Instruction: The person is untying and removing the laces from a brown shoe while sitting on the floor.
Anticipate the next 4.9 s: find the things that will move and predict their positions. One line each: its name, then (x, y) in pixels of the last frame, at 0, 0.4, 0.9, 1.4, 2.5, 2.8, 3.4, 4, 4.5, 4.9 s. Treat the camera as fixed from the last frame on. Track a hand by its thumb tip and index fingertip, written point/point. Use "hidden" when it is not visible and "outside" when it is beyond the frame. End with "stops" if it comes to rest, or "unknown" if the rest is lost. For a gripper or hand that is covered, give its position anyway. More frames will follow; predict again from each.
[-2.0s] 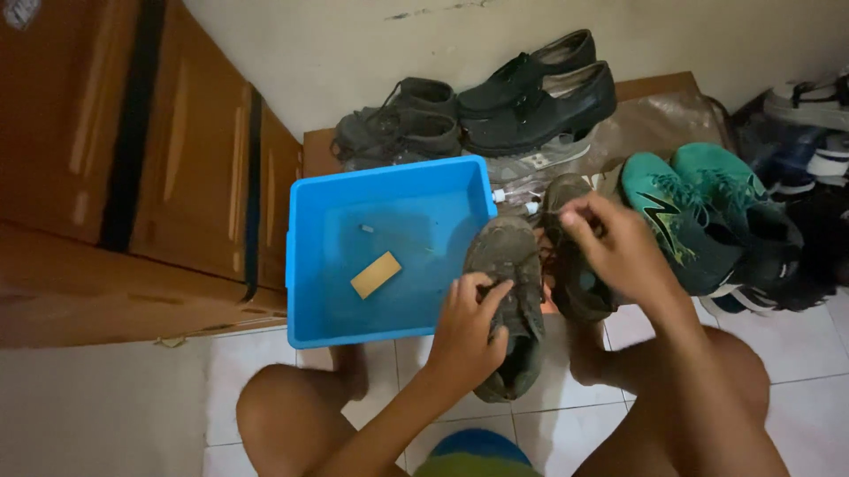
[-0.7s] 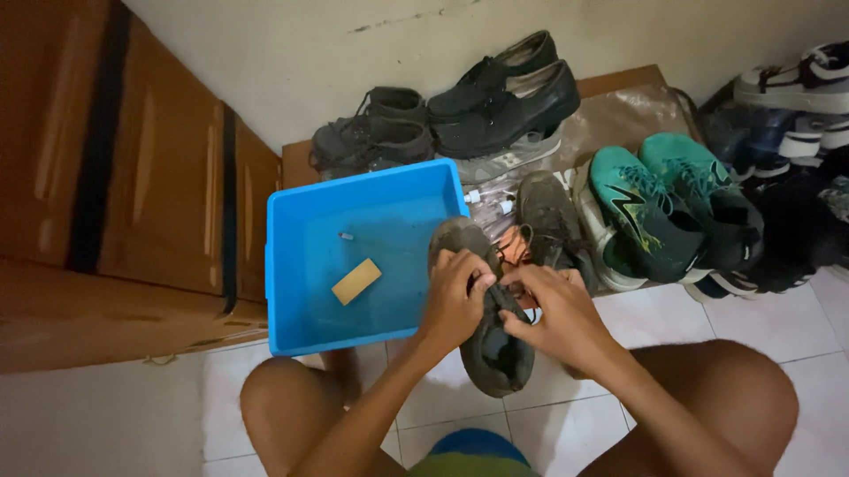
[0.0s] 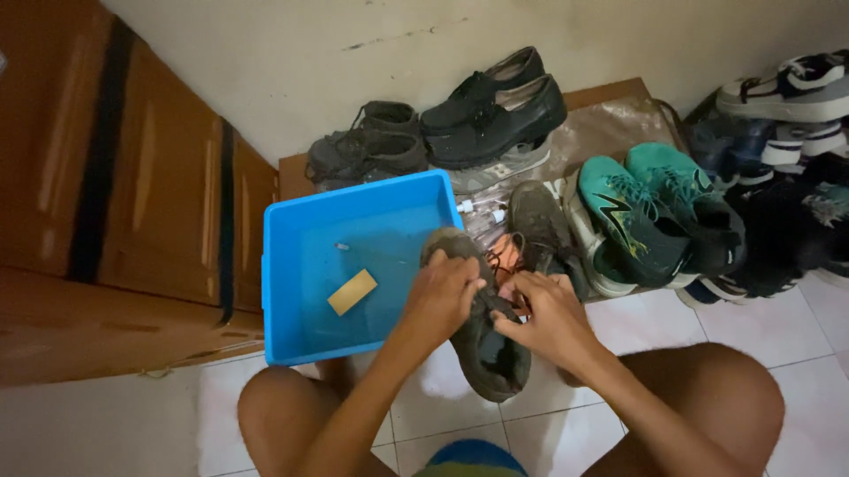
left hand: (487, 280)/(472, 287) (424, 239)/(435, 253) (401, 220)/(414, 236) (437, 255)/(439, 266) (442, 263)/(431, 281) (420, 245)/(419, 258) (461, 273)/(461, 249) (468, 277)/(465, 282) (467, 267)/(463, 277) (415, 237)/(414, 245)
right hand: (498, 319)/(508, 305) (504, 315)/(510, 302) (501, 316)/(508, 297) (494, 314)/(504, 297) (492, 312)/(489, 291) (489, 304)/(487, 287) (489, 298)/(491, 282) (491, 296)/(498, 273) (492, 307)/(504, 270) (503, 312)/(495, 281)

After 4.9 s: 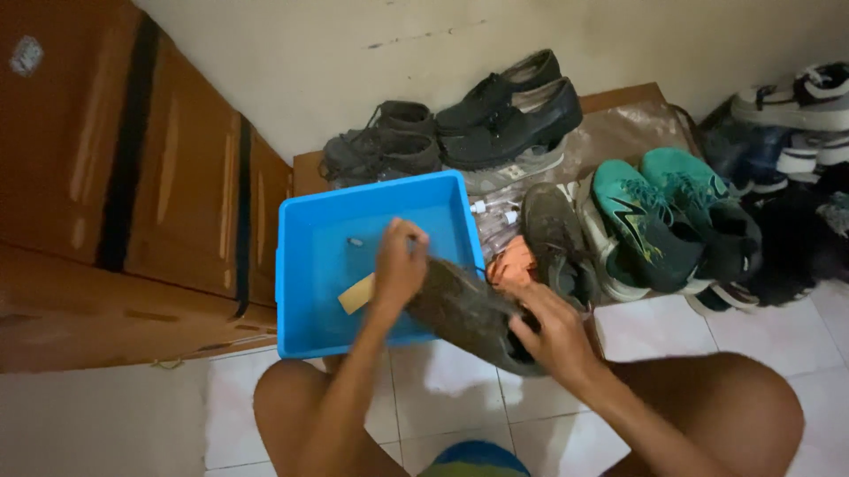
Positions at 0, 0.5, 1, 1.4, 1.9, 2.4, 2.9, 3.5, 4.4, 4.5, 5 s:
left hand: (423, 239)/(422, 247) (464, 293)/(458, 291) (464, 284)/(455, 293) (463, 272)/(450, 283) (481, 293)/(474, 298) (471, 283)/(468, 283) (464, 273)/(455, 283) (431, 261)/(422, 265) (567, 424)/(567, 391) (475, 310)/(472, 303) (468, 350)/(449, 298)
right hand: (509, 315)/(502, 285) (516, 323)/(515, 298) (517, 316)/(501, 302) (521, 312)/(505, 289) (523, 308)/(501, 288) (518, 305)/(496, 291) (521, 302)/(491, 288) (523, 300)/(494, 290) (508, 321)/(495, 265) (501, 325)/(491, 264) (481, 296)/(471, 285)

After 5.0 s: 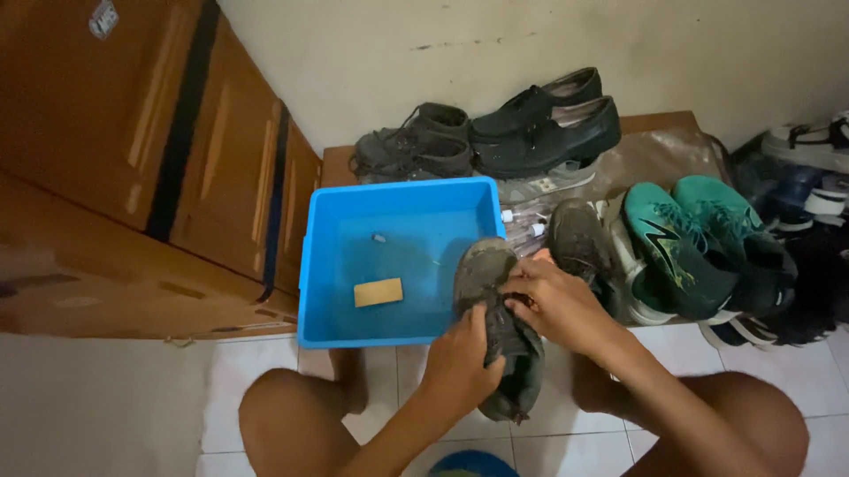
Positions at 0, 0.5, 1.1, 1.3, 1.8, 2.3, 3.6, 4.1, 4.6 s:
left hand: (498, 358)/(482, 304) (495, 347)/(502, 318) (485, 334)/(479, 293) (479, 331)/(483, 307) (483, 334)/(486, 307) (477, 334)/(484, 312) (482, 336)/(482, 297) stops
right hand: (517, 306)/(507, 294) (519, 294)/(516, 291) (519, 300)/(520, 293) (520, 297)/(517, 290) (514, 295)/(506, 286) (513, 289)/(495, 259) (557, 237)/(557, 221) (519, 276)/(514, 277) (509, 292)/(489, 278)

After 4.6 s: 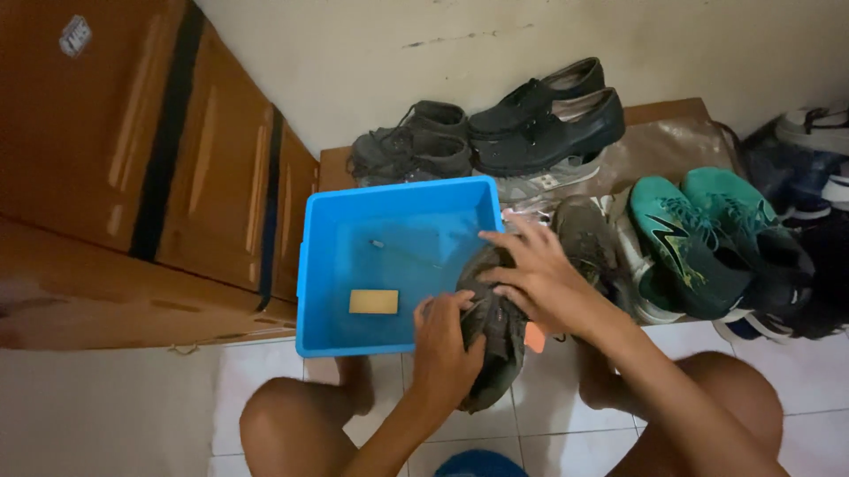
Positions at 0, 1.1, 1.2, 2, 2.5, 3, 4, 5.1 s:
left hand: (479, 334)/(474, 298) (475, 334)/(481, 294) (478, 331)/(481, 295) (474, 332)/(483, 296) (488, 344)/(488, 322) (503, 343)/(487, 327) (502, 359)/(496, 339) (477, 310)/(474, 309)
right hand: (507, 294)/(486, 280) (503, 293)/(493, 279) (501, 297)/(499, 289) (515, 295)/(514, 289) (500, 286)/(500, 265) (500, 329)/(499, 327) (505, 330)/(503, 333) (496, 345)/(514, 338)

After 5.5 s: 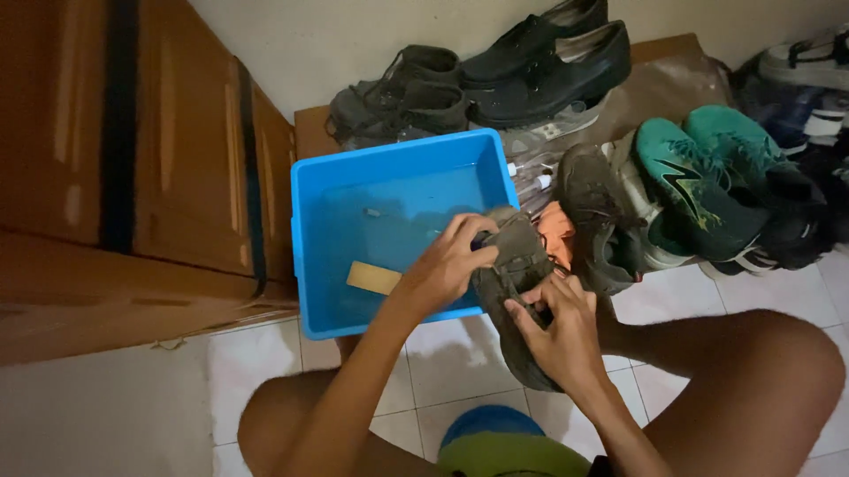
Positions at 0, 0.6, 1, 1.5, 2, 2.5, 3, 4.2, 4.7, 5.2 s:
brown lace-up shoe: (520, 294) (532, 234) (529, 253) stops
left hand: (473, 248)/(515, 255) (489, 258)/(489, 263) (493, 269)/(494, 271) (493, 274)/(486, 280) (495, 279)/(480, 286) (501, 290)/(490, 293) (493, 293)/(490, 296) (501, 272)/(496, 276) (517, 283)/(507, 270) (511, 276)/(509, 275)
right hand: (505, 309)/(523, 310) (543, 258)/(544, 250) (527, 260)/(532, 260) (521, 280)/(529, 270) (521, 275)/(533, 273) (517, 271)/(529, 266) (515, 267)/(516, 269) (518, 270)/(517, 264) (521, 266)/(519, 268) (522, 271)/(520, 258)

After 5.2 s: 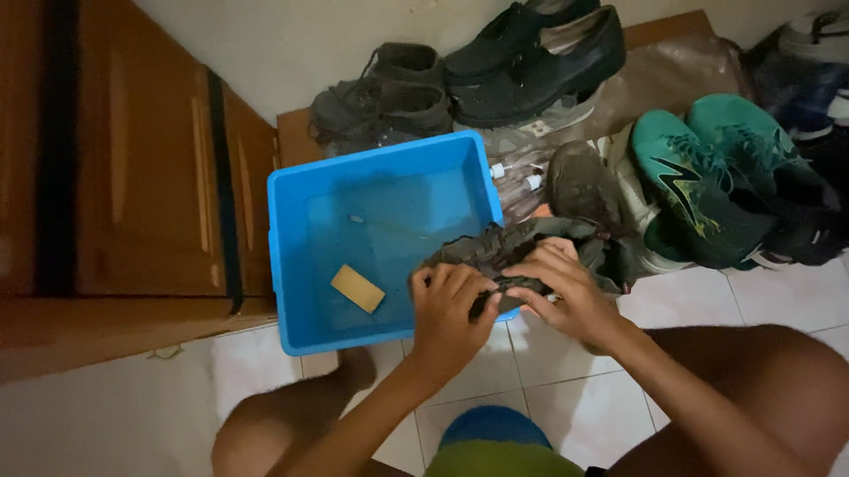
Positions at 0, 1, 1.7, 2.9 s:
left hand: (499, 293)/(497, 291) (496, 290)/(489, 286) (493, 286)/(488, 283) (482, 287)/(467, 302)
right hand: (509, 288)/(507, 275) (519, 285)/(512, 292) (519, 286)/(506, 289) (522, 290)/(495, 291)

